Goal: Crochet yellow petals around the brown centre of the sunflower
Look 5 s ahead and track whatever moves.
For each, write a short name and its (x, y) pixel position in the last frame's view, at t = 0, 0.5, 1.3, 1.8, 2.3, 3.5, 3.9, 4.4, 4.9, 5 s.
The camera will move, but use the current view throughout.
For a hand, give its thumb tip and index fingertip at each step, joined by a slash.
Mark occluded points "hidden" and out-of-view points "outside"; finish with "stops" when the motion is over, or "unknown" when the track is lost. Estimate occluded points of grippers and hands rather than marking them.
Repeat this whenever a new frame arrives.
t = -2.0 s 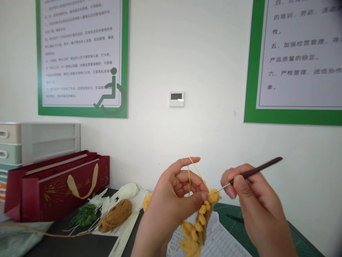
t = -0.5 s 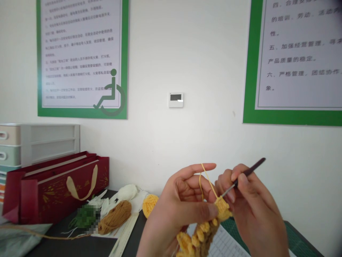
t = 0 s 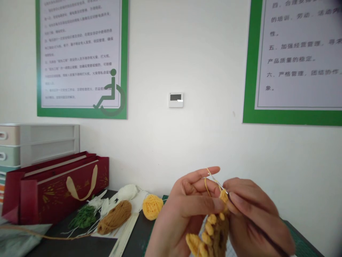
crochet hook with dark maroon handle: (250, 220) (245, 183) (242, 176) (240, 175) (261, 182) (246, 222) (250, 220) (253, 215) (239, 223) (239, 215)
crocheted sunflower with yellow petals and brown centre: (214, 230) (208, 225) (204, 216) (202, 223) (200, 220) (212, 215) (215, 214) (220, 215) (215, 213) (213, 206)
left hand: (231, 208)/(216, 168) (232, 202)/(214, 165) (230, 204)/(212, 167) (225, 207)/(209, 170) (215, 202)/(204, 171) (244, 213)/(209, 161) (242, 202)/(203, 155) (238, 198)/(198, 150) (230, 191)/(195, 154) (223, 185)/(189, 151)
right hand: (228, 198)/(231, 200) (227, 178)/(228, 187) (230, 178)/(226, 182) (233, 178)/(226, 182) (233, 188)/(228, 191) (227, 192)/(225, 201) (231, 196)/(229, 200) (232, 196)/(233, 197) (224, 192)/(219, 200) (224, 191)/(219, 194)

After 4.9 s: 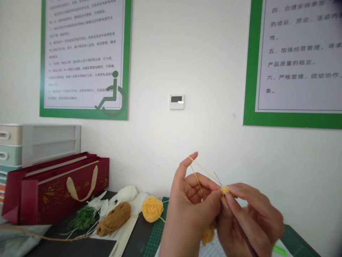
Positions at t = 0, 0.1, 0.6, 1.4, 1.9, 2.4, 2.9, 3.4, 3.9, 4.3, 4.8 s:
crochet hook with dark maroon handle: (239, 226) (239, 218) (268, 186) (260, 220) (242, 177) (242, 183) (276, 193) (251, 187) (251, 218) (249, 190) (246, 221)
crocheted sunflower with yellow petals and brown centre: (215, 216) (213, 208) (206, 207) (214, 222) (212, 231) (212, 222) (216, 229) (208, 215) (213, 220) (215, 220) (211, 216)
left hand: (230, 193)/(195, 156) (223, 187)/(189, 153) (216, 187)/(199, 156) (230, 197)/(209, 165) (228, 206)/(220, 172) (230, 201)/(203, 158) (239, 210)/(221, 171) (226, 193)/(208, 160) (228, 198)/(198, 158) (229, 201)/(185, 149) (228, 200)/(194, 159)
right hand: (224, 194)/(219, 202) (224, 193)/(218, 196) (238, 184)/(234, 186) (231, 195)/(229, 201) (239, 175)/(234, 189) (228, 180)/(230, 187) (250, 189)/(248, 192) (223, 181)/(225, 187) (221, 195)/(225, 192) (224, 186)/(224, 191) (224, 193)/(220, 192)

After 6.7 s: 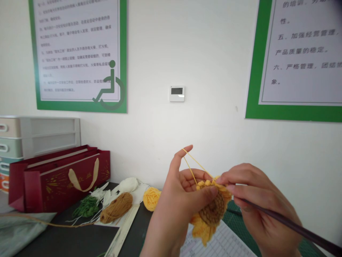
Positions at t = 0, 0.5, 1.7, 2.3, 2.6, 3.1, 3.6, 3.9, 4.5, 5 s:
crochet hook with dark maroon handle: (273, 214) (233, 211) (277, 195) (235, 170) (239, 175) (246, 212) (247, 175) (243, 173) (258, 185) (250, 211)
crocheted sunflower with yellow petals and brown centre: (211, 208) (209, 201) (215, 220) (213, 217) (213, 216) (210, 212) (208, 222) (204, 213) (208, 208) (212, 216)
left hand: (225, 188)/(191, 149) (217, 174)/(176, 145) (232, 198)/(208, 154) (231, 198)/(209, 149) (236, 199)/(194, 144) (230, 188)/(198, 151) (240, 208)/(214, 154) (228, 191)/(190, 141) (223, 185)/(187, 143) (227, 193)/(202, 156)
right hand: (228, 195)/(225, 193) (219, 186)/(215, 188) (242, 188)/(238, 189) (231, 164)/(229, 184) (230, 168)/(233, 188) (224, 190)/(221, 192) (247, 166)/(242, 182) (228, 167)/(229, 186) (220, 175)/(220, 176) (228, 187)/(231, 187)

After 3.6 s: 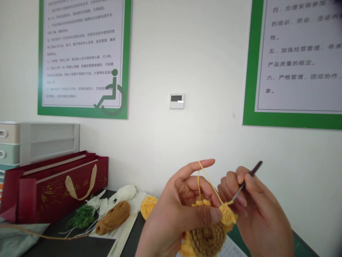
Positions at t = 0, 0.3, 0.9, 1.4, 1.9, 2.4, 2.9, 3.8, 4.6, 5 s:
crochet hook with dark maroon handle: (244, 183) (241, 182) (255, 194) (248, 220) (237, 181) (244, 178) (284, 201) (237, 226) (245, 180) (246, 223)
crocheted sunflower with yellow petals and brown centre: (207, 232) (204, 223) (208, 217) (212, 225) (206, 219) (206, 222) (205, 224) (210, 218) (207, 214) (210, 217)
left hand: (237, 217)/(213, 162) (226, 200)/(189, 149) (222, 194)/(186, 151) (226, 203)/(202, 164) (222, 197)/(197, 159) (222, 203)/(200, 164) (218, 201)/(201, 167) (222, 191)/(197, 162) (221, 192)/(200, 156) (225, 194)/(202, 158)
right hand: (244, 174)/(240, 191) (227, 176)/(227, 195) (219, 184)/(219, 185) (227, 196)/(229, 196) (227, 181)/(221, 185) (238, 178)/(230, 185) (244, 202)/(236, 204) (224, 192)/(221, 204) (230, 179)/(227, 185) (223, 195)/(218, 198)

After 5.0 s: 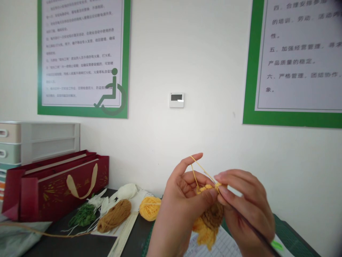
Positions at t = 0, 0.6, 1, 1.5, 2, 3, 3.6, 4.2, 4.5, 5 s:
crochet hook with dark maroon handle: (246, 220) (242, 225) (252, 183) (252, 180) (244, 177) (246, 183) (236, 178) (240, 177) (241, 172) (261, 190)
crocheted sunflower with yellow petals and brown centre: (211, 214) (214, 217) (218, 222) (217, 237) (212, 231) (221, 243) (213, 224) (218, 221) (215, 209) (210, 208)
left hand: (225, 191)/(203, 157) (231, 193)/(205, 158) (233, 205)/(210, 159) (240, 227)/(223, 170) (244, 221)/(215, 162) outside/(241, 183) (233, 204)/(187, 146) (230, 201)/(190, 149) (225, 199)/(192, 152) (219, 187)/(187, 151)
right hand: (223, 192)/(218, 195) (226, 196)/(221, 196) (242, 186)/(237, 188) (249, 180)/(242, 188) (241, 175)/(235, 185) (241, 179)/(236, 192) (227, 174)/(225, 189) (230, 178)/(222, 182) (235, 169)/(229, 177) (217, 185)/(218, 185)

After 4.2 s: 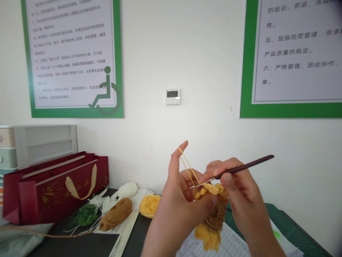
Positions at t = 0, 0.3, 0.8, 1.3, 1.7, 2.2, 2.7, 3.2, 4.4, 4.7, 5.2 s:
crochet hook with dark maroon handle: (234, 170) (236, 164) (254, 181) (240, 169) (243, 169) (276, 174) (290, 208) (259, 222) (279, 180) (251, 169) (247, 185)
crocheted sunflower with yellow petals and brown centre: (213, 213) (210, 202) (205, 202) (210, 205) (210, 208) (212, 215) (211, 212) (211, 208) (207, 207) (207, 211) (210, 214)
left hand: (224, 194)/(185, 144) (220, 192)/(187, 147) (214, 181)/(183, 147) (207, 176)/(189, 149) (209, 178)/(192, 151) (213, 181)/(198, 155) (212, 179)/(195, 154) (210, 178)/(188, 149) (215, 179)/(185, 144) (219, 182)/(192, 146) (216, 185)/(190, 144)
right hand: (225, 171)/(217, 175) (230, 162)/(224, 170) (212, 179)/(213, 179) (218, 171)/(223, 170) (224, 173)/(228, 173) (242, 184)/(245, 182) (235, 195)/(238, 201) (228, 196)/(227, 206) (233, 180)/(230, 183) (234, 169)/(234, 184) (222, 186)/(227, 188)

